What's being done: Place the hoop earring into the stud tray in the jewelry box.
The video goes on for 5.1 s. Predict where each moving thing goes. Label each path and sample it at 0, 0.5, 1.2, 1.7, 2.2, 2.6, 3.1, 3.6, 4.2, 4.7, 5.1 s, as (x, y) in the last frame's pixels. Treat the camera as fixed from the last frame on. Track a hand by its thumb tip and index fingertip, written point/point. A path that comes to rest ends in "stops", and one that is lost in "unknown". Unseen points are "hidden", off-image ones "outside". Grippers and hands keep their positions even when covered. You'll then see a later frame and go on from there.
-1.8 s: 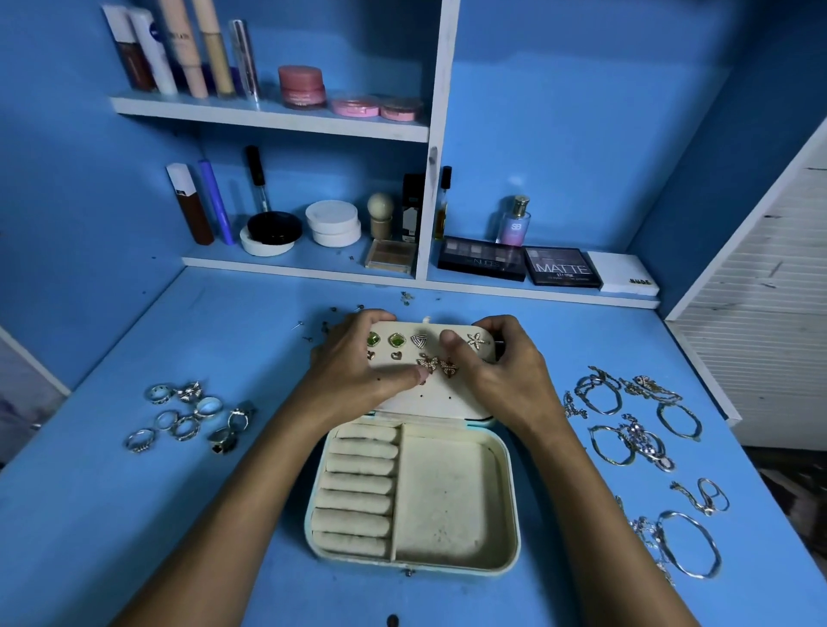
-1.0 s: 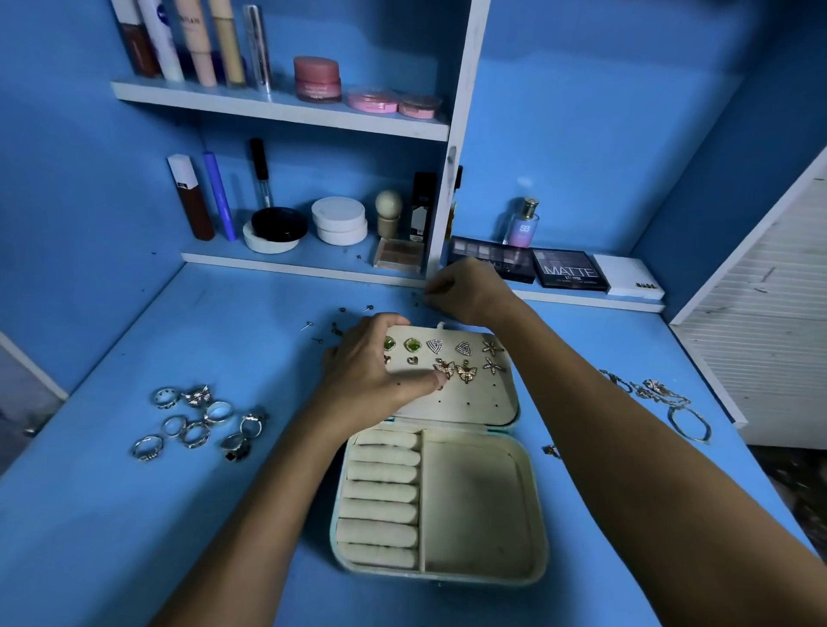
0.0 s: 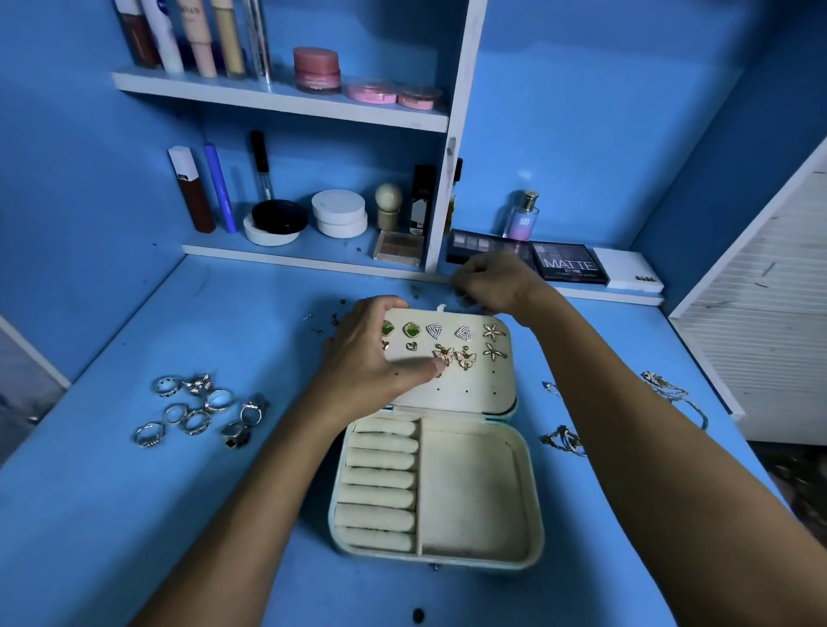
cream perforated stud tray: (439, 361) (456, 371) (464, 437) stops
left hand: (449, 361)/(414, 303) (462, 382)/(415, 315) (424, 404)/(410, 430) (420, 411)/(409, 435) (424, 409)/(409, 435) (423, 412)/(409, 436) (422, 412)/(408, 437) stops
right hand: (458, 281)/(457, 294) (495, 307)/(493, 316) (489, 336)/(487, 347) (454, 390)/(452, 394) (447, 406)/(443, 405) (456, 390)/(457, 395) (465, 390)/(451, 381) (458, 387)/(450, 387) (454, 401)/(437, 378) (449, 400)/(434, 374) (451, 407)/(432, 378)

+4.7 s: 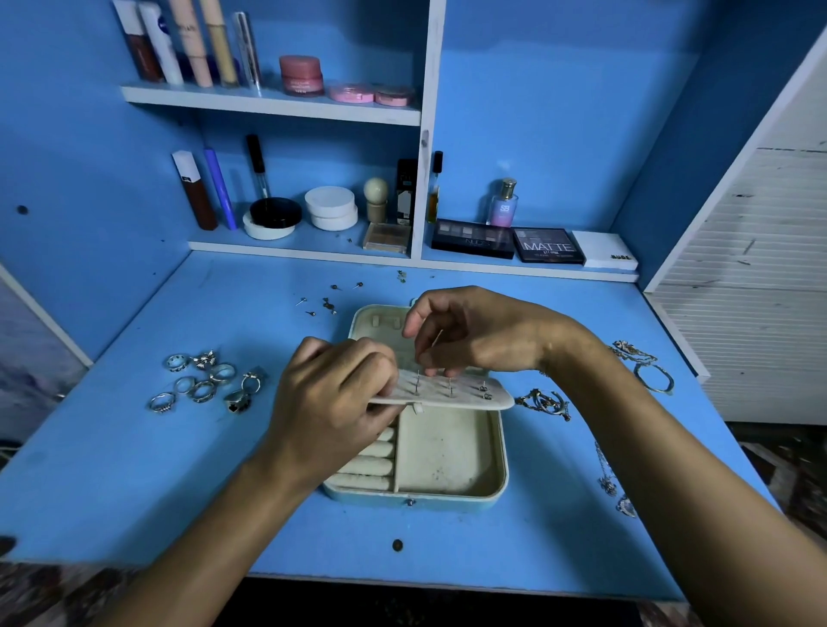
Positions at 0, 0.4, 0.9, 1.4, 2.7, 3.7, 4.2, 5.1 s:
cream perforated stud tray: (429, 390) (429, 390) (430, 390) (430, 390) (430, 390) (423, 333) (422, 326) (422, 340)
left hand: (389, 363)/(380, 385) (387, 363)/(380, 384) (393, 362)/(382, 385) (393, 366)/(382, 382) (397, 362)/(385, 379) (427, 346)/(397, 289) (417, 326)/(399, 268) (360, 318)/(364, 300)
right hand: (424, 362)/(410, 339) (426, 368)/(408, 343) (424, 372)/(404, 347) (426, 368)/(403, 346) (423, 372)/(401, 351) (505, 268)/(475, 286) (495, 271)/(467, 287) (479, 292)/(478, 320)

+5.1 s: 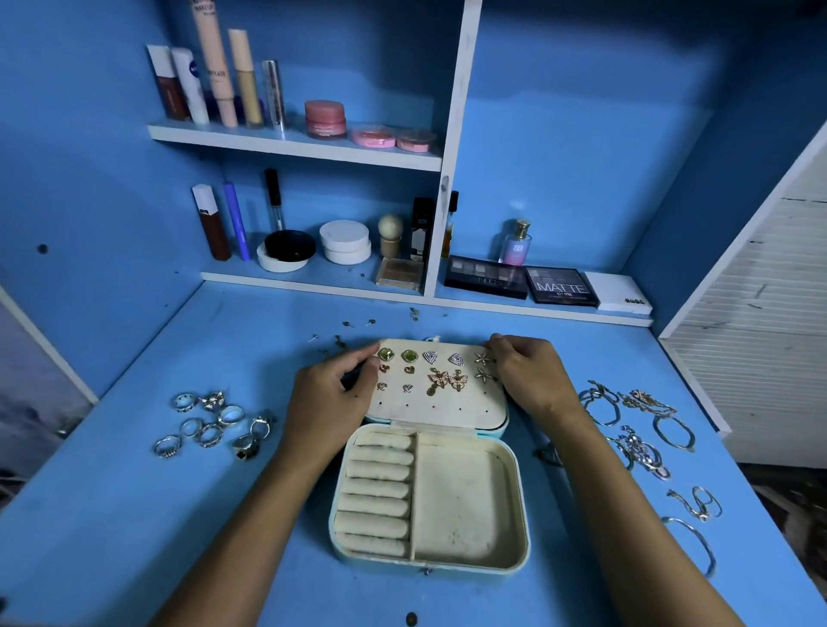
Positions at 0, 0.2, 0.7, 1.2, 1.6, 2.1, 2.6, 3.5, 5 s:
small metal stud earring: (341, 344) (341, 344) (341, 344) (341, 344) (340, 342) (351, 320) (436, 309) (490, 372) (469, 393)
left hand: (373, 361)/(378, 342) (371, 361)/(378, 344) (372, 363)/(370, 365) (373, 366)/(369, 369) (374, 365)/(371, 367) (373, 363)/(369, 364) (373, 362)/(372, 364) (374, 362)/(371, 355) (460, 370)/(410, 325)
right hand: (495, 337)/(492, 363) (489, 329)/(473, 351) (400, 309)/(396, 313) (347, 333)/(336, 330) (340, 340)/(331, 339) (355, 318)/(350, 318) (442, 306)/(436, 306) (488, 377)/(497, 370) (470, 400)/(488, 387)

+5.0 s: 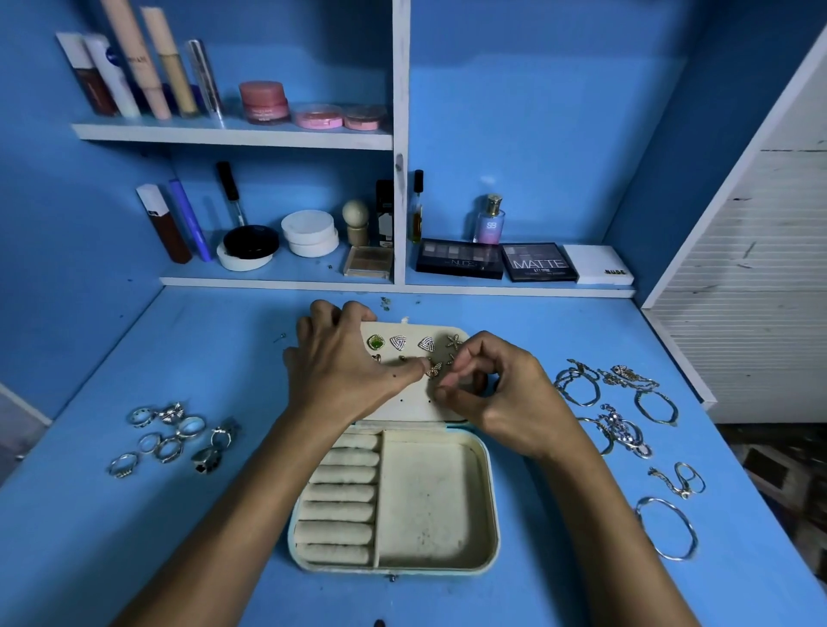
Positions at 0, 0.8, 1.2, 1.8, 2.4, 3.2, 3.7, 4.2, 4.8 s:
left hand: (427, 361)/(374, 317) (431, 361)/(374, 317) (431, 358)/(374, 317) (431, 360)/(373, 317) (395, 293)/(371, 317) (381, 309)/(385, 300) (379, 306)/(380, 305) (370, 299)/(374, 299) (345, 275)/(352, 270)
right hand: (438, 392)/(454, 377) (431, 381)/(464, 368) (450, 359)/(470, 330) (426, 373)/(444, 327) (424, 379)/(448, 335) (424, 378)/(448, 335) (424, 378)/(448, 335) (424, 377)/(448, 335) (424, 380)/(451, 329)

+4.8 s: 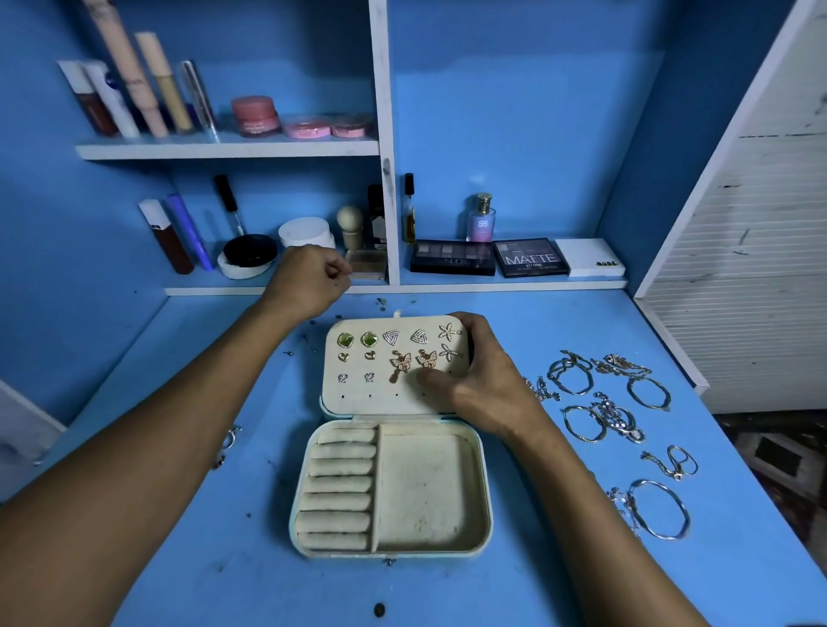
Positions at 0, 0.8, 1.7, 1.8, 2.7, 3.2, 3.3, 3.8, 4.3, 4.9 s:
cream perforated stud tray: (394, 365) (392, 384) (389, 434) stops
left hand: (340, 277)/(347, 273) (363, 261)/(375, 258) (401, 368)/(416, 367) (403, 375)/(414, 370) (431, 415)/(431, 414) (434, 420)/(437, 418) (433, 420)/(435, 420) (423, 416)/(429, 421) (421, 416)/(433, 422) (419, 424)/(430, 426)
right hand: (418, 375)/(442, 325) (423, 404)/(451, 338) (438, 436)/(432, 418) (438, 436)/(432, 419) (433, 436)/(435, 419) stops

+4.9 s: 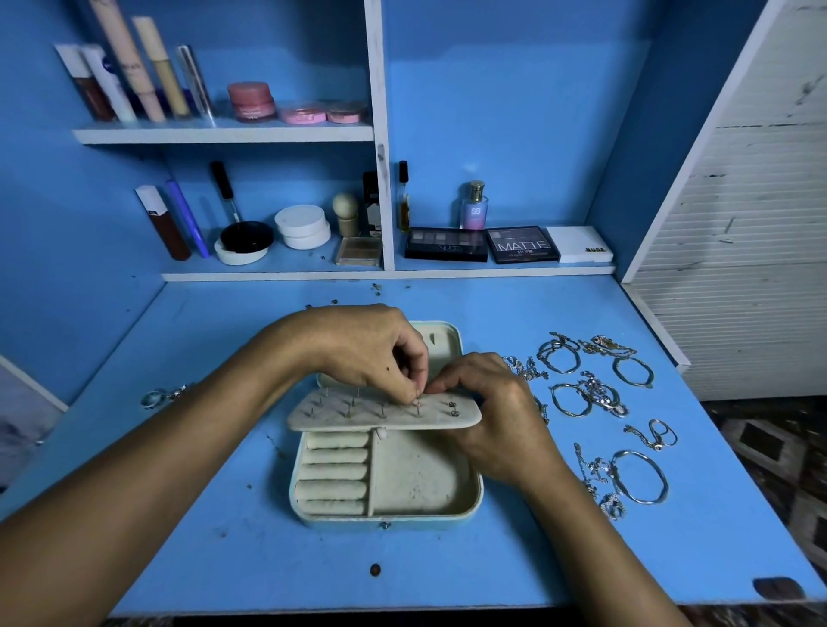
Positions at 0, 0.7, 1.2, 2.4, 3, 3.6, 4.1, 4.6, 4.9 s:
cream perforated stud tray: (384, 410) (387, 360) (389, 342) (393, 350) (392, 352) (384, 351) (389, 351) stops
tiny dark stud earring: (334, 302) (334, 302) (334, 302) (334, 302) (334, 302) (331, 303) (341, 292) (384, 259) (426, 281)
left hand: (413, 396)/(424, 397) (351, 289)/(367, 309) (316, 293)/(337, 317) (323, 341)/(330, 340) stops
right hand: (425, 404)/(426, 394) (406, 381)/(442, 348) (407, 373)/(444, 326) (453, 331)/(445, 344) (364, 278)/(355, 281) (333, 305)/(329, 295) (349, 287)/(345, 292) (393, 261)/(387, 261) (433, 283)/(426, 279)

